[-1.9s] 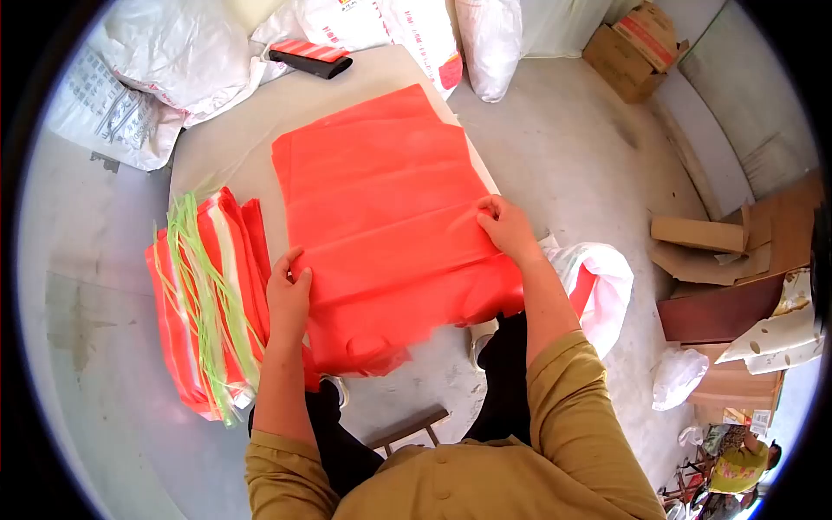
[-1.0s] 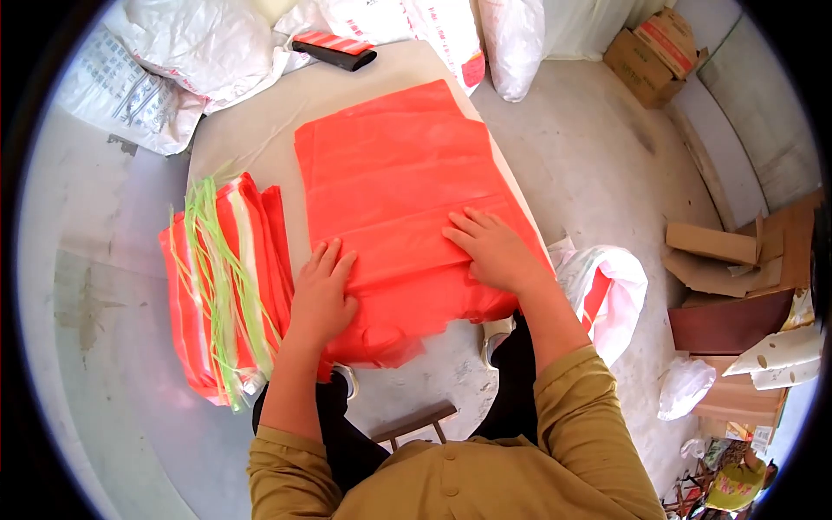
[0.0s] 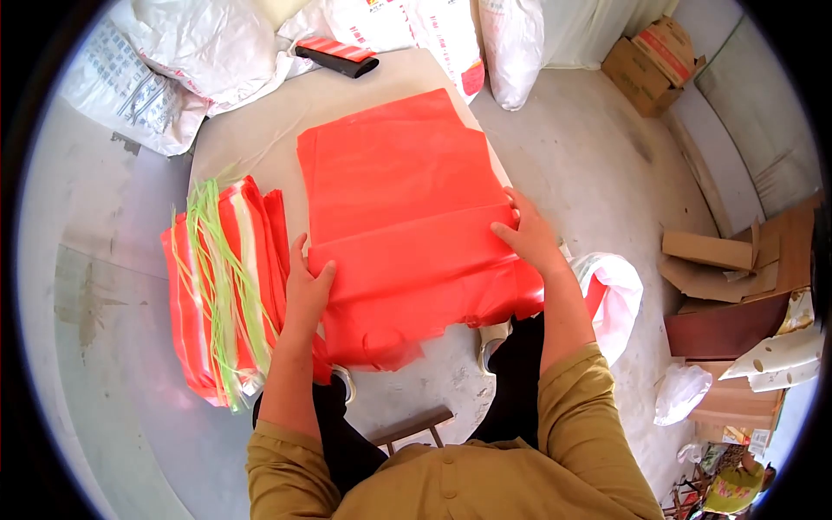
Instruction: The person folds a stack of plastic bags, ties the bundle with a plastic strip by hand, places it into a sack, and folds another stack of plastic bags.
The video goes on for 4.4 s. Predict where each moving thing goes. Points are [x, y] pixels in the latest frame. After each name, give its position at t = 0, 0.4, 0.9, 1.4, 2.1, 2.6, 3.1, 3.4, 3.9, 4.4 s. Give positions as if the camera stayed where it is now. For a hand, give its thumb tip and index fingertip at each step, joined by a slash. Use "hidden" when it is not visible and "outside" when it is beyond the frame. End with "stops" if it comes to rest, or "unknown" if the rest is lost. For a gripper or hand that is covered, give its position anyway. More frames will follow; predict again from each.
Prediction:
stack of red plastic bags: [413, 252] [414, 253] [407, 254] [409, 253] [401, 256] [395, 252] [338, 262] [340, 276] [368, 256] [389, 279]
yellow-green plastic strip: hidden hidden hidden hidden hidden [260, 325] [289, 371] [313, 358] [352, 336] [455, 262]
left hand: [331, 262]/[314, 236] [324, 265]/[319, 241] [330, 266]/[317, 247] [377, 285]/[383, 251] [373, 271]/[378, 252] [261, 296]/[250, 299] [300, 281]/[299, 262] [359, 320]/[359, 290] [369, 280]/[372, 273] [381, 267]/[372, 278]
right hand: [496, 224]/[508, 191] [502, 225]/[502, 200] [470, 234]/[468, 209] [413, 284]/[397, 244] [428, 258]/[410, 242] [433, 255]/[414, 242] [416, 269]/[397, 250] [395, 303]/[376, 282] [400, 287]/[385, 268] [462, 267]/[469, 264]

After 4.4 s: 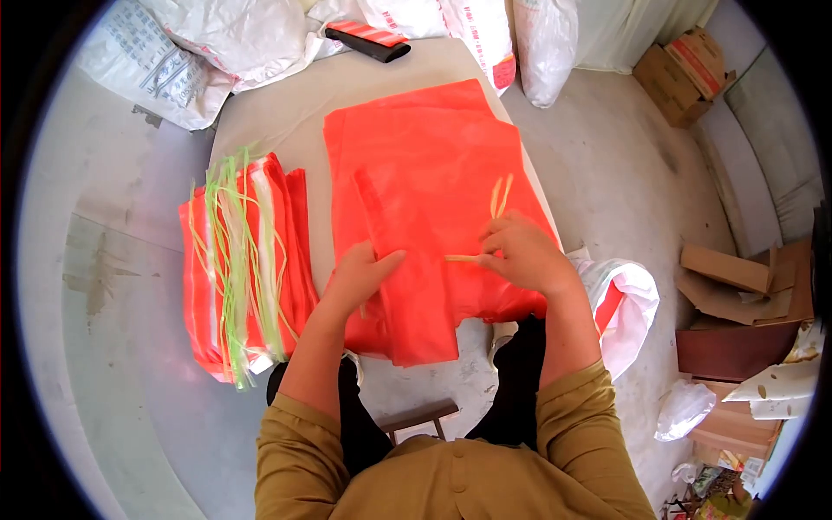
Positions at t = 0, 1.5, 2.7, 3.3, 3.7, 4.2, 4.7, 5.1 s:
yellow-green plastic strip: [478, 255] [344, 251] [376, 260] [376, 261] [379, 260] [372, 262] [372, 262] [385, 251]
left hand: [402, 254]/[392, 264] [353, 264]/[333, 231] [373, 269]/[371, 261] [360, 260]/[358, 261] [362, 260]/[354, 258] [357, 263]/[351, 264] [334, 266]/[346, 251] [380, 265]/[381, 248]
right hand: [485, 260]/[492, 259] [370, 270]/[360, 262] [389, 259]/[384, 255] [384, 261]/[387, 256] [393, 260]/[401, 262] [378, 258]/[395, 268] [379, 263]/[382, 260] [381, 258]/[383, 256]

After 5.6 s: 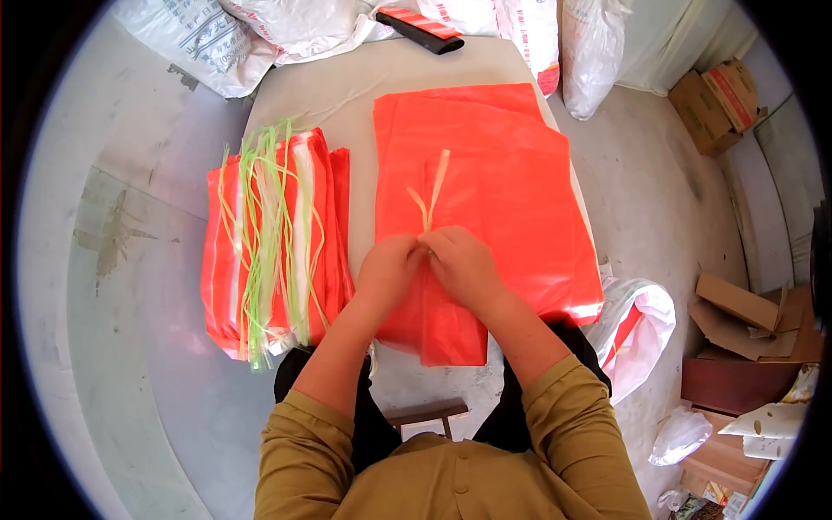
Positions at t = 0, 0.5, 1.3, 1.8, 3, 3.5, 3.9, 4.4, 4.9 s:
stack of red plastic bags: [454, 260] [453, 261] [451, 261] [447, 254] [708, 297] [608, 356] [608, 350] [606, 337] [611, 337]
yellow-green plastic strip: [426, 231] [426, 250] [424, 260] [439, 249] [708, 295] [608, 356] [611, 345] [607, 331] [611, 335]
left hand: [422, 248]/[417, 249] [419, 250]/[420, 249] [396, 228]/[387, 229] [416, 243]/[413, 237] [417, 239]/[422, 242] [406, 241]/[411, 241] [396, 237]/[401, 238] stops
right hand: [434, 252]/[425, 241] [434, 250]/[429, 244] [439, 268]/[431, 249] [462, 250]/[478, 203] [703, 330]/[722, 292] [589, 375]/[598, 362] [592, 369]/[602, 352] [596, 353]/[604, 347] [581, 354]/[582, 349]

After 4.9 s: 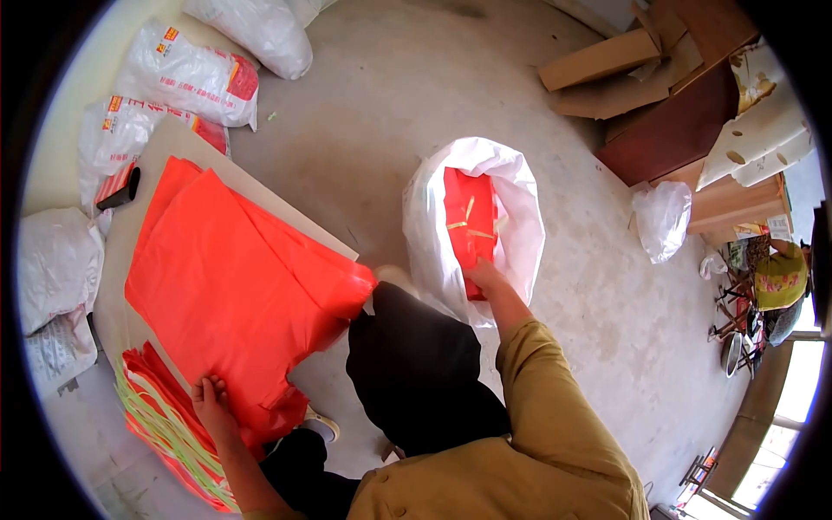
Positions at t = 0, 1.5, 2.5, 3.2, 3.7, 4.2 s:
stack of red plastic bags: [471, 231] [474, 224] [478, 230] [448, 221] stops
white woven sack: [474, 230] [474, 230] [474, 230] [470, 221] [462, 221] [462, 217]
right hand: [459, 272]/[461, 262] [461, 272]/[452, 248] [497, 264]/[506, 231] [541, 259]/[545, 260] [433, 288]/[443, 287] [417, 241]/[425, 242]

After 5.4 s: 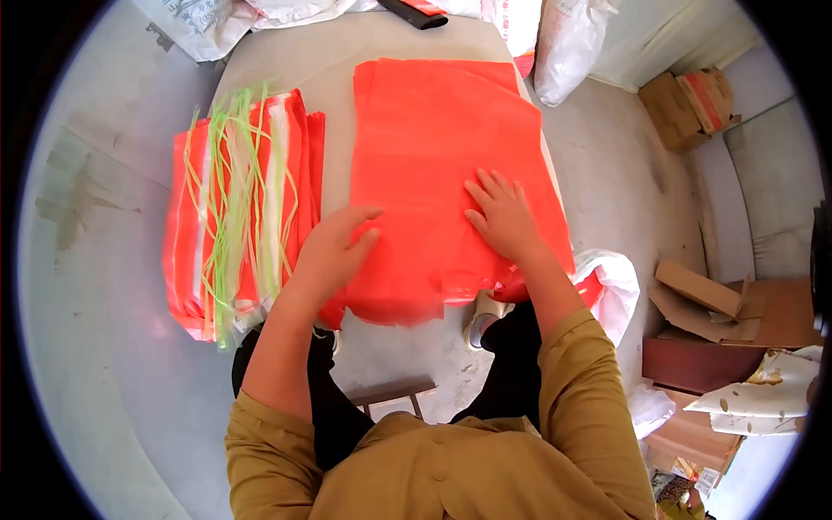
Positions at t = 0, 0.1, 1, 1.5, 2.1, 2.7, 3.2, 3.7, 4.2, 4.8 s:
stack of red plastic bags: [449, 201] [449, 202] [453, 195] [449, 190] [450, 188] [451, 189] [454, 185] [457, 179] [450, 187] [453, 187]
left hand: [372, 231]/[377, 216] [376, 250]/[384, 230] [353, 226]/[355, 211] [353, 210]/[349, 198] [363, 205]/[379, 202] [376, 221]/[388, 214] [368, 196]/[381, 189] [370, 235]/[381, 233] [363, 255]/[375, 264] [364, 271]/[379, 269]
right hand: [470, 213]/[472, 182] [473, 212]/[477, 183] [475, 252]/[463, 244] [493, 234]/[485, 230] [512, 211]/[501, 209] [500, 216]/[491, 220] [504, 216]/[491, 214] [500, 219]/[485, 217] [487, 229]/[476, 229] [490, 229]/[477, 232]

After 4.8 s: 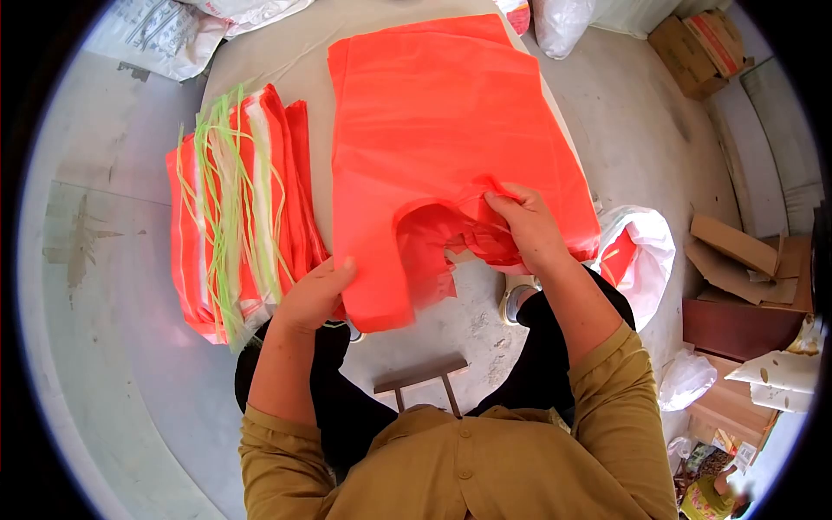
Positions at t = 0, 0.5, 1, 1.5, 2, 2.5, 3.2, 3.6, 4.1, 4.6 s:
left hand: [351, 257]/[374, 252] [340, 298]/[358, 286] [337, 310]/[341, 316] [420, 218]/[425, 225] [367, 212]/[361, 200] [366, 212]/[359, 187] [365, 206]/[358, 178] [416, 224]/[415, 191] [420, 226]/[437, 208] [434, 227]/[449, 213]
right hand: [487, 193]/[474, 197] [468, 241]/[463, 234] [461, 268]/[462, 264] [467, 271]/[460, 268] [473, 276]/[467, 273] [472, 274]/[466, 271] [471, 273]/[464, 272] [472, 275]/[462, 271] [472, 275]/[468, 271] [473, 277]/[469, 274]

